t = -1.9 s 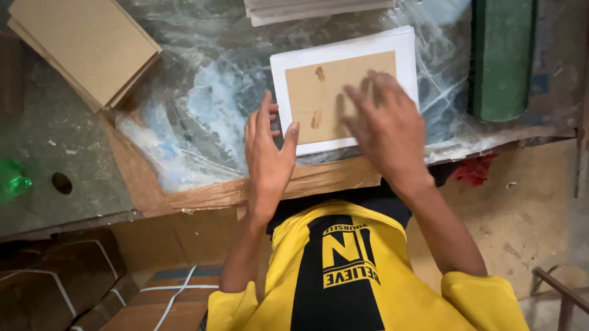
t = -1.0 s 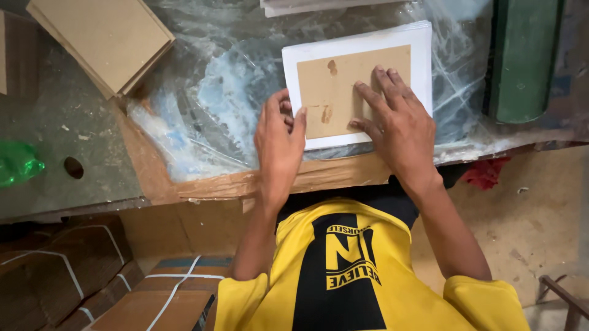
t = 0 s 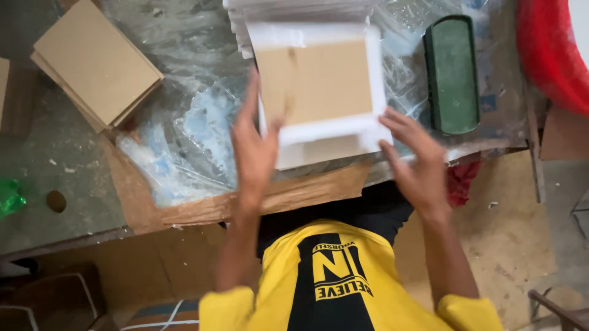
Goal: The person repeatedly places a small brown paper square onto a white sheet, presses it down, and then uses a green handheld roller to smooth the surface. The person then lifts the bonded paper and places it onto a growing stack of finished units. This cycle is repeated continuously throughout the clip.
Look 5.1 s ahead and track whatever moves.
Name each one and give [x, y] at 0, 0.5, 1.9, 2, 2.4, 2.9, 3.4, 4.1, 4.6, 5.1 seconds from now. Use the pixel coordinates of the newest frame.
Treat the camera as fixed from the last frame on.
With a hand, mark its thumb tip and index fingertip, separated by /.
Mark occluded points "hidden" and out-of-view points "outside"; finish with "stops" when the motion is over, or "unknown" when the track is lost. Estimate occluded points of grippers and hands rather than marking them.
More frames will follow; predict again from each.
green handheld brush: [453, 75] [453, 75] [255, 99] [349, 77] [411, 64] stops
left hand: [282, 110]/[255, 68] [247, 19]/outside [336, 184]/[327, 176] [264, 155]/[241, 143] [147, 73]/[119, 86] [115, 88]/[103, 85] [283, 154]/[290, 127] [269, 135]/[250, 108] [263, 128]/[254, 113] [263, 124]/[254, 113]
right hand: [378, 142]/[380, 115] [428, 131]/[447, 104] [270, 139]/[277, 88] [345, 102]/[357, 60] [394, 120]/[395, 98] [371, 133]/[372, 113] [357, 117]/[358, 93] [312, 136]/[309, 102] [311, 136]/[308, 102] [316, 141]/[306, 109]

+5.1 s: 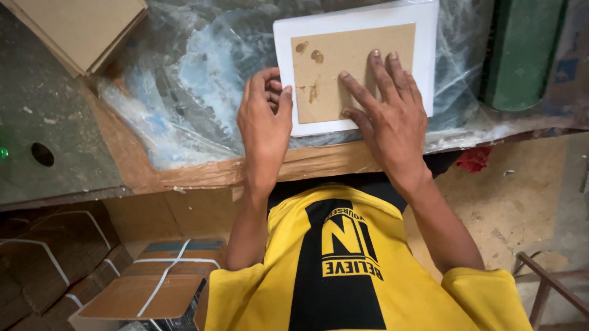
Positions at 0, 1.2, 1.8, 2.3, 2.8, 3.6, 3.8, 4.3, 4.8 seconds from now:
green handheld brush: [522, 51] [522, 51] [522, 51] [522, 51] [522, 51] [512, 31] [513, 31] [516, 22] [370, 44]
brown cardboard rectangle: [352, 74] [383, 80] [367, 82] [386, 40] hidden hidden hidden hidden hidden
white paper sheet: [354, 69] [362, 73] [353, 69] [386, 19] hidden hidden hidden hidden hidden
left hand: [288, 89]/[279, 73] [332, 106]/[293, 30] [312, 101]/[286, 27] [322, 79]/outside outside [300, 108]/[289, 42] [301, 109]/[289, 42] [303, 106]/[290, 40] [303, 104]/[291, 36]
right hand: [348, 115]/[345, 75] [380, 114]/[391, 82] [409, 80]/[419, 40] [450, 41]/outside outside [480, 46]/[542, 2] [479, 48]/[543, 4] [483, 43]/outside [349, 66]/[389, 4]

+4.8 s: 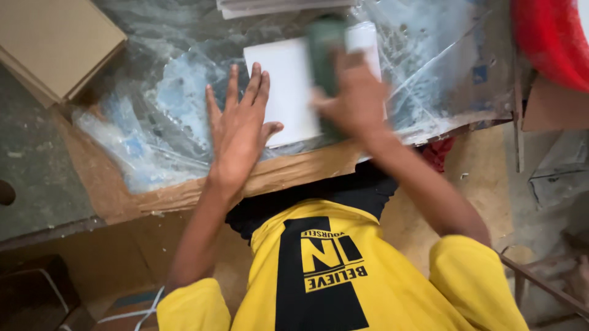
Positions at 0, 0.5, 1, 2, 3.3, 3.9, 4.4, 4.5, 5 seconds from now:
green handheld brush: [329, 74] [320, 77] [443, 27] [461, 33] stops
brown cardboard rectangle: hidden hidden hidden [246, 22] [342, 86] [338, 87] stops
left hand: [280, 128]/[263, 73] [394, 150]/[407, 129] [182, 79]/[128, 72] [198, 116]/[186, 78] [295, 110]/[261, 77] [296, 110]/[278, 79] [294, 107]/[280, 77] [294, 106]/[281, 75] [304, 110]/[295, 81]
right hand: [314, 94]/[338, 42] [301, 105]/[325, 40] [414, 54]/[442, 20] [393, 106]/[385, 79] [341, 110]/[341, 78] [336, 112]/[338, 80] [334, 109]/[337, 78] stops

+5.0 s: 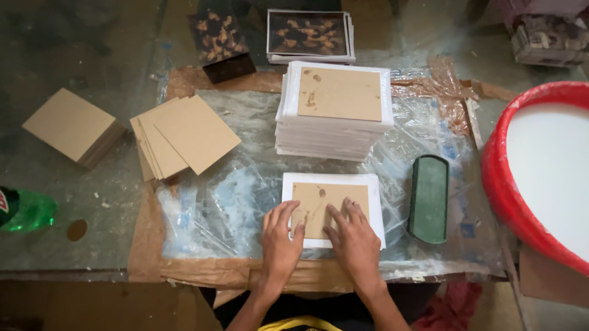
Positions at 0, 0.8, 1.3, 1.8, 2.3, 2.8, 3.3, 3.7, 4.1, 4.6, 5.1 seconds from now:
brown cardboard rectangle: [329, 211] [328, 208] [323, 206] [323, 204] [326, 199] [329, 199] [332, 201] [332, 201] [330, 209] [329, 205] [327, 194]
white paper sheet: [331, 211] [331, 211] [331, 211] [331, 211] [331, 211] [331, 211] [331, 200] [330, 203] [328, 213] [327, 209] [326, 196]
left hand: [301, 224]/[298, 202] [290, 233]/[278, 211] [285, 229]/[271, 209] [285, 231]/[273, 210] [285, 235]/[282, 214] [289, 244]/[288, 224] [273, 236]/[281, 228] [269, 233]/[276, 230] [275, 235]/[277, 232] [279, 227]/[278, 224] [297, 213]/[289, 184]
right hand: [326, 228]/[331, 206] [326, 228]/[331, 204] [322, 226]/[323, 202] [321, 222]/[321, 200] [324, 218]/[324, 194] [326, 218]/[327, 196] [327, 220]/[329, 200] [328, 222]/[328, 202] [329, 220]/[329, 203] [326, 220]/[328, 201] [326, 220]/[329, 199]

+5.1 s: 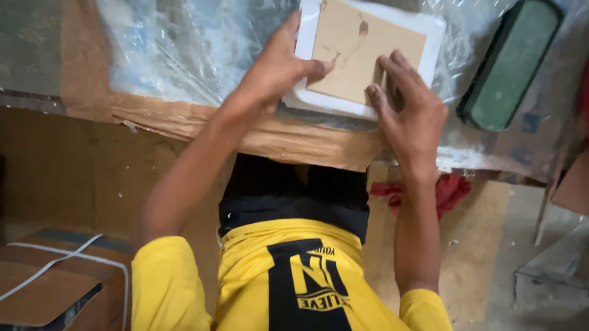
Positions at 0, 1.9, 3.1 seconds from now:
brown cardboard rectangle: [365, 55] outside outside
white paper sheet: [367, 57] outside outside
left hand: [330, 69]/[324, 20] outside outside
right hand: [370, 89]/[386, 57] [371, 183]/[367, 182] [198, 155]/[210, 160]

